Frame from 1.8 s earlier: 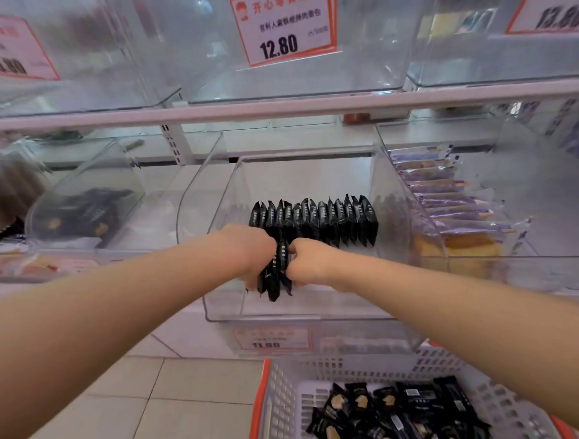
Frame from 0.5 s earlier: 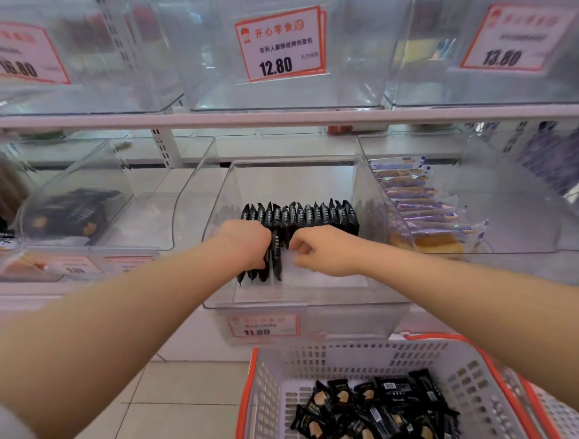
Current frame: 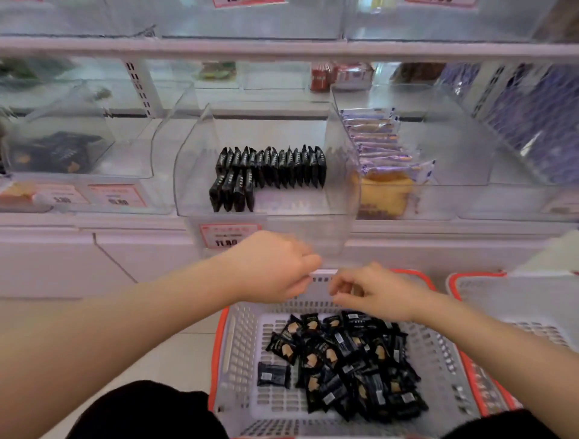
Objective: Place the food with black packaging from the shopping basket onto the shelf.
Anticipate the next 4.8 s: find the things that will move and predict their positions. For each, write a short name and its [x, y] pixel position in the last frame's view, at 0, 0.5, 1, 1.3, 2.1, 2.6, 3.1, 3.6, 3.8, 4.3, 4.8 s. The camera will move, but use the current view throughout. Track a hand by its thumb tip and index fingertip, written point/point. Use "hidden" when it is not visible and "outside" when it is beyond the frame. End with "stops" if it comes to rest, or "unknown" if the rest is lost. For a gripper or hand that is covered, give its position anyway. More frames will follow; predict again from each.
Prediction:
bunch of black snack packets: hidden hidden [390, 386] [386, 373] [360, 356] [345, 364] [317, 371] [342, 357] [354, 346] [354, 321] [333, 267]
left hand: [316, 274]/[311, 266] [345, 360]/[339, 360] [329, 379]/[323, 372] [334, 391]/[326, 377] [336, 334]/[346, 347] [337, 346]/[340, 351] [318, 363]/[315, 361] [338, 352]/[338, 347] [349, 337]/[361, 333] [321, 273]/[344, 300] [317, 250]/[333, 249]
right hand: [328, 297]/[325, 294] [400, 370]/[402, 368] [407, 397]/[394, 396] [388, 379]/[386, 375] [377, 340]/[363, 347] [347, 357]/[347, 358] [365, 389]/[344, 381] [363, 356]/[354, 344] [369, 351]/[361, 340] [362, 316]/[356, 315] [337, 255]/[325, 281]

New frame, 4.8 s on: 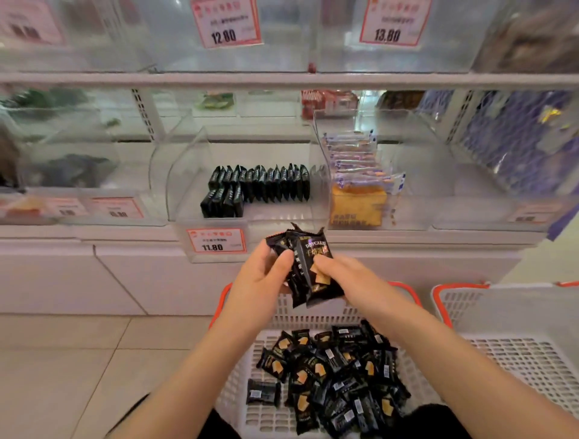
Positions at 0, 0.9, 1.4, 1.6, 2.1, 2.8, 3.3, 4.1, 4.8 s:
bunch of black snack packets: [304, 264] [269, 205] [250, 202] [251, 203] [252, 202] [249, 199] stops
bunch of black snack packets: hidden hidden hidden hidden hidden hidden hidden [369, 357] [341, 360]
left hand: [289, 249]/[303, 247] [240, 211]/[239, 192] [245, 210]/[237, 191] [241, 204]/[238, 191] [235, 201]/[233, 185] [279, 226]/[273, 223] [318, 353]/[314, 354] [310, 364]/[313, 371] [329, 354]/[338, 358]
right hand: [308, 253]/[296, 275] [256, 200]/[271, 197] [247, 215]/[258, 204] [247, 216]/[263, 197] [264, 209]/[264, 192] [291, 227]/[290, 222] [381, 372]/[384, 371] [362, 363]/[366, 358] [343, 361]/[339, 356]

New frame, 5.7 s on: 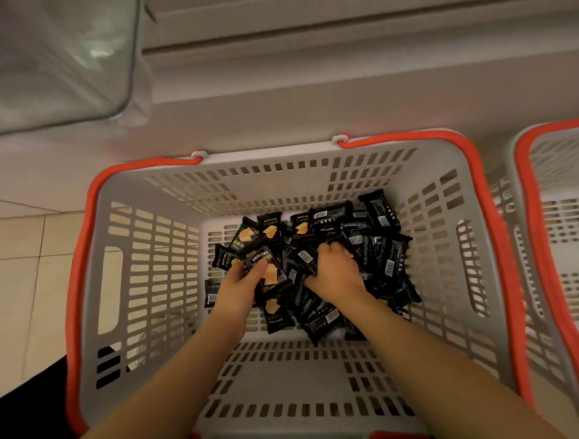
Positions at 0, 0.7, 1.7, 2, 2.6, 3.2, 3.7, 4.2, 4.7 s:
bunch of black snack packets: [268, 270] [299, 228] hidden outside outside outside outside stops
left hand: [263, 258]/[263, 255] [215, 263]/[230, 321] unknown
right hand: [306, 273]/[318, 250] [349, 257]/[318, 230] unknown

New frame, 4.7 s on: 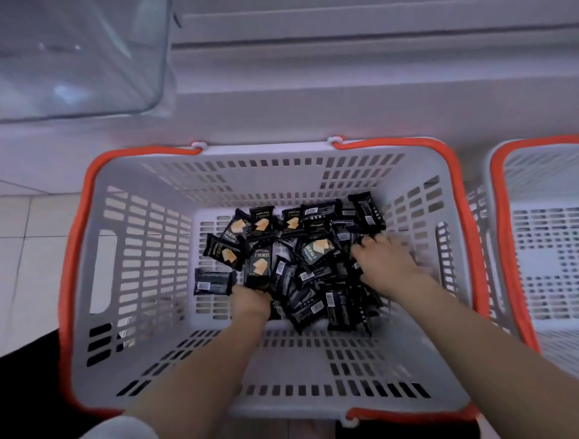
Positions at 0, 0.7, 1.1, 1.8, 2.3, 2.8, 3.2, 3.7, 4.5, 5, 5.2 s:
bunch of black snack packets: [360, 269] [309, 278] [314, 295] [293, 269] [301, 268] [306, 248] [294, 259] hidden hidden outside outside
left hand: [262, 295]/[246, 294] [281, 282]/[287, 272] [293, 318]/[301, 304] [265, 260]/[249, 261] [271, 273]/[262, 274] [252, 243]/[280, 233] unknown
right hand: [361, 265]/[354, 248] [338, 268]/[333, 261] [327, 267]/[322, 257] [315, 273]/[318, 270] [323, 267]/[330, 260] [340, 284]/[342, 246] [390, 253]/[376, 259] unknown

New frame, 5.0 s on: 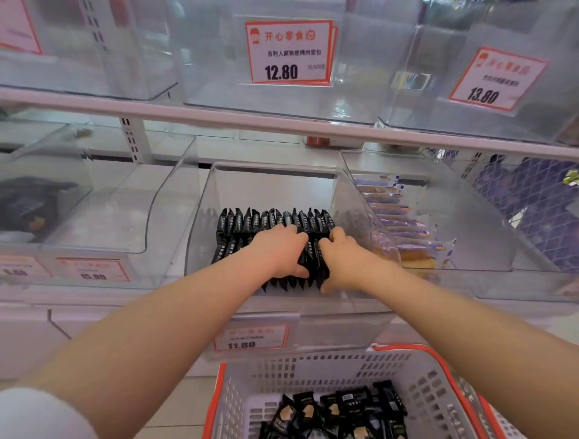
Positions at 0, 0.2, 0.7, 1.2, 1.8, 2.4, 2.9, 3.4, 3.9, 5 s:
bunch of black snack packets: [316, 262] [313, 265] [313, 263] [330, 253] stops
left hand: [309, 271]/[299, 243] [308, 270]/[298, 243] [298, 269]/[293, 246] [364, 318]/[358, 309] outside outside outside outside outside [343, 420]/[339, 417]
right hand: [323, 288]/[325, 250] [330, 264]/[317, 239] [336, 254]/[324, 240] [384, 311]/[374, 301] outside outside outside outside outside/[360, 435] outside

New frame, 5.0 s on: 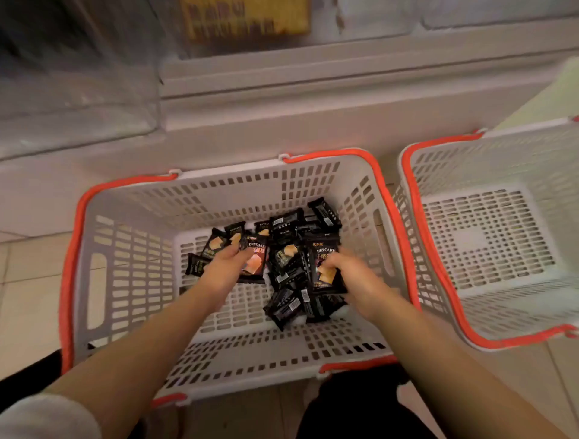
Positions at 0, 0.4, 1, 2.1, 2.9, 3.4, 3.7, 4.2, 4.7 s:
bunch of black snack packets: [291, 263] [262, 231] hidden outside outside outside hidden hidden hidden
black snack packet: hidden hidden hidden hidden hidden [311, 306] [311, 306] [316, 303] [322, 271]
left hand: [251, 244]/[253, 241] [202, 224]/[208, 234] unknown
right hand: [321, 265]/[315, 256] [295, 235]/[292, 199] unknown

